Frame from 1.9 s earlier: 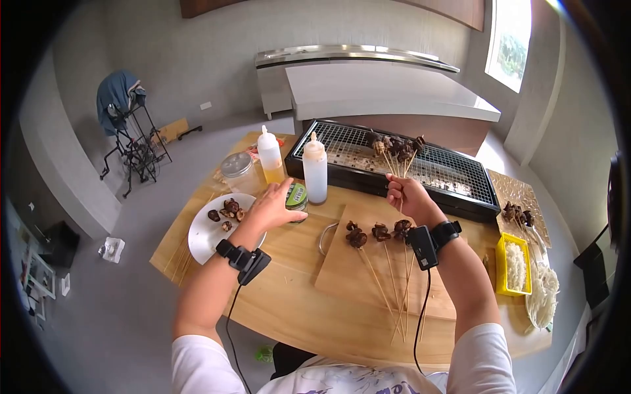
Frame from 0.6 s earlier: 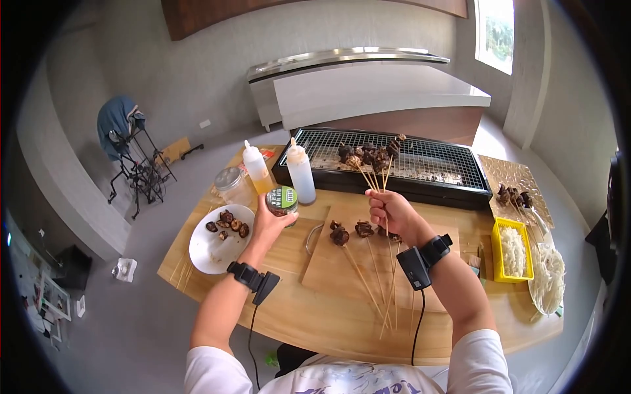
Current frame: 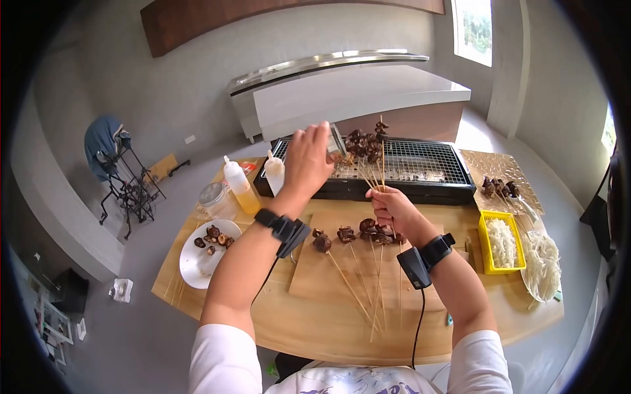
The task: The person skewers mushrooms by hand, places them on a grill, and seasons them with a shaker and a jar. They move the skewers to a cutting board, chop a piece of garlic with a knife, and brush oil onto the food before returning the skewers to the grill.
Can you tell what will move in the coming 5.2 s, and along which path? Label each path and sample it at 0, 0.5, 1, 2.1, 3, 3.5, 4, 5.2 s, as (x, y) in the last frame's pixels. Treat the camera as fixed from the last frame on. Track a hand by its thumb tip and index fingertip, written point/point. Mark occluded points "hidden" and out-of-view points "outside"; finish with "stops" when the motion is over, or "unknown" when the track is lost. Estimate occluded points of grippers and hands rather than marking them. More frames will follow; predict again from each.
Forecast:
green-lidded seasoning jar: (333, 143) (350, 122) (331, 141) (317, 139) (263, 169) (269, 211) stops
bunch of mushroom skewers: (367, 155) (366, 164) (365, 164) (351, 166) (366, 153) (368, 158) (364, 161) (359, 162)
left hand: (328, 159)/(327, 127) (351, 135)/(342, 105) (334, 154)/(321, 124) (327, 155)/(305, 117) (281, 183)/(256, 154) (279, 219)/(259, 197) (268, 226)/(249, 202) (229, 194)/(204, 182)
right hand: (373, 190)/(369, 196) (377, 201)/(375, 207) (385, 197)/(382, 208) (398, 190)/(400, 187) (393, 193)/(395, 197) (388, 181)/(383, 193) (385, 187)/(382, 195) (383, 189)/(378, 196)

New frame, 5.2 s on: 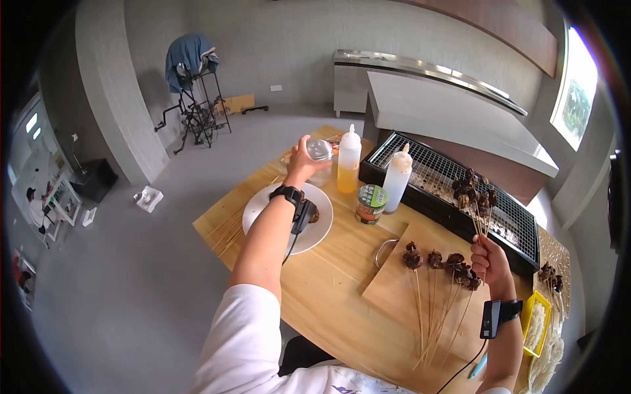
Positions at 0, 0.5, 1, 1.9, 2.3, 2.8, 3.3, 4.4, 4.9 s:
clear shaker jar with metal lid: (318, 161) (315, 139) (340, 264) (344, 264) (349, 252) (461, 167) (485, 168) (468, 179) (461, 158)
bunch of mushroom skewers: (475, 198) (477, 198) (481, 201) (483, 206) (487, 209) (502, 210) (488, 213) (480, 211) (503, 197)
left hand: (330, 163)/(306, 137) (319, 143)/(297, 117) (340, 289)/(344, 247) (350, 291)/(334, 237) (358, 283)/(342, 221) (456, 189)/(465, 142) (477, 186)/(494, 145) (465, 201)/(472, 155) (474, 181)/(458, 128)
right hand: (483, 233)/(478, 238) (483, 234)/(478, 239) (478, 232)/(473, 236) (474, 239)/(471, 244) (476, 241)/(472, 246) (483, 247)/(478, 255) (476, 248)/(469, 255) (483, 242)/(485, 241) (502, 244)/(499, 244)

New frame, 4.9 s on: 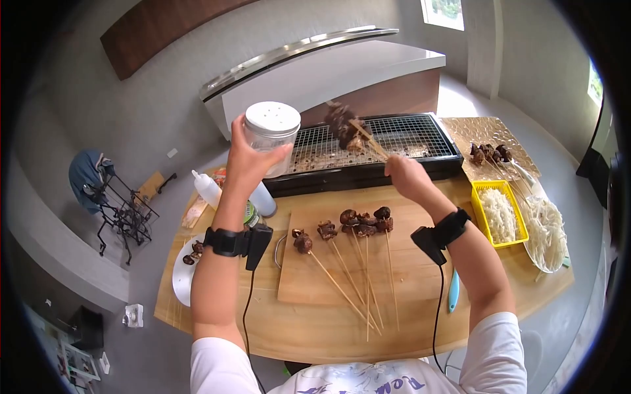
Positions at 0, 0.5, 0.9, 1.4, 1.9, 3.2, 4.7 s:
clear shaker jar with metal lid: (270, 136) (239, 219) (229, 269) (230, 268) (176, 249) (194, 215) (194, 215)
bunch of mushroom skewers: (350, 131) (393, 128) (394, 132) stops
left hand: (289, 148)/(250, 115) (257, 242)/(218, 195) (247, 294)/(208, 251) (246, 287)/(211, 249) (200, 265)/(161, 233) (200, 228)/(187, 216) (321, 315)/(329, 308)
right hand: (392, 169)/(390, 171) (405, 158)/(404, 162) (403, 159)/(391, 162) (412, 156)/(399, 166) (424, 159)/(416, 171) (380, 285)/(392, 278) (366, 297)/(354, 307)

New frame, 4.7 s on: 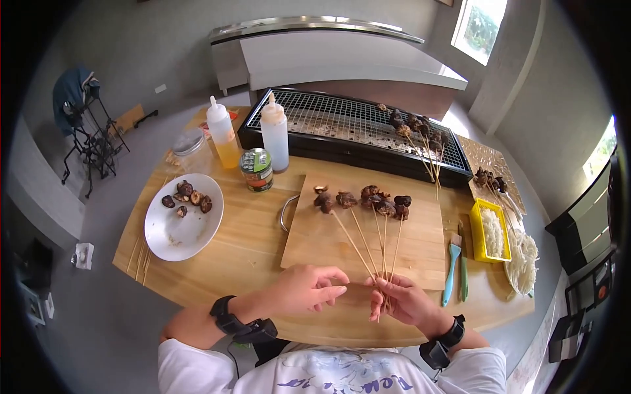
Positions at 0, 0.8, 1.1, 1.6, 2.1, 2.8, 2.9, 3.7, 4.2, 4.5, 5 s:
bunch of mushroom skewers: (368, 214) (361, 110) (351, 116) (353, 116) (353, 116) (350, 116) (350, 117) (352, 118) stops
left hand: (343, 291)/(344, 284) (322, 272)/(324, 269) (320, 280)/(322, 272) (318, 282)/(322, 271) (316, 280)/(323, 269) (313, 266)/(318, 258) stops
right hand: (383, 277)/(369, 286) (360, 145)/(347, 148) (346, 150)/(338, 152) (353, 150)/(348, 158) (356, 153)/(355, 158) (350, 142)/(347, 153) (347, 141)/(347, 154) (372, 152)/(363, 163) (374, 153)/(362, 164) (375, 153)/(365, 164) (371, 141)/(388, 142)

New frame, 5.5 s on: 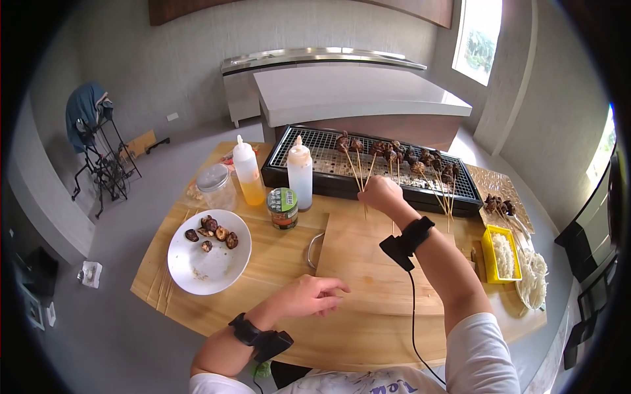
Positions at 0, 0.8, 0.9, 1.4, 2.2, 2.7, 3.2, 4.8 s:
whitish squeeze bottle with stained cap: (300, 175) (300, 175) (300, 175) (300, 175) (300, 175) (304, 175) (355, 107) (308, 176)
right hand: (359, 195)/(370, 196) (351, 195)/(345, 204) (353, 195)/(349, 204) (357, 203)/(353, 206) (435, 236)/(422, 239) (438, 250)/(426, 254) (438, 251)/(427, 255) (429, 261)/(420, 265)

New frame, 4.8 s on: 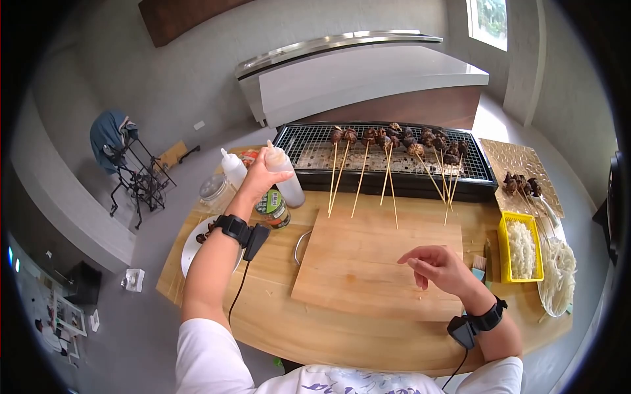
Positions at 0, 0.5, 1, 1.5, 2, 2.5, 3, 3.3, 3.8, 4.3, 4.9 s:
squeeze bottle of yellow oil: (236, 172) (236, 172) (242, 176) (262, 101) (321, 159) (360, 155) (290, 165) (263, 200) (238, 231) (236, 248) (262, 232)
bunch of mushroom skewers: (364, 148) (364, 148) (364, 148) (364, 148) (364, 148) (364, 148) (364, 148) (367, 147) (363, 148) (358, 117) (355, 150)
left hand: (291, 173)/(279, 149) (234, 167)/(207, 147) (253, 172)/(238, 159) (282, 98)/(254, 78) (341, 151)/(331, 149) (379, 160)/(361, 138) (311, 154)/(301, 133) (282, 198)/(275, 167) (252, 239)/(248, 201) (248, 260)/(247, 219) (276, 227)/(272, 199)
right hand: (411, 262)/(402, 266) (408, 265)/(399, 269) (410, 264)/(400, 269) (410, 264)/(401, 268) (410, 267)/(399, 268) (422, 245)/(410, 244) (398, 194)/(394, 203) (375, 173)/(368, 193) (334, 172)/(321, 175) (354, 168)/(351, 173) (391, 184)/(395, 173)

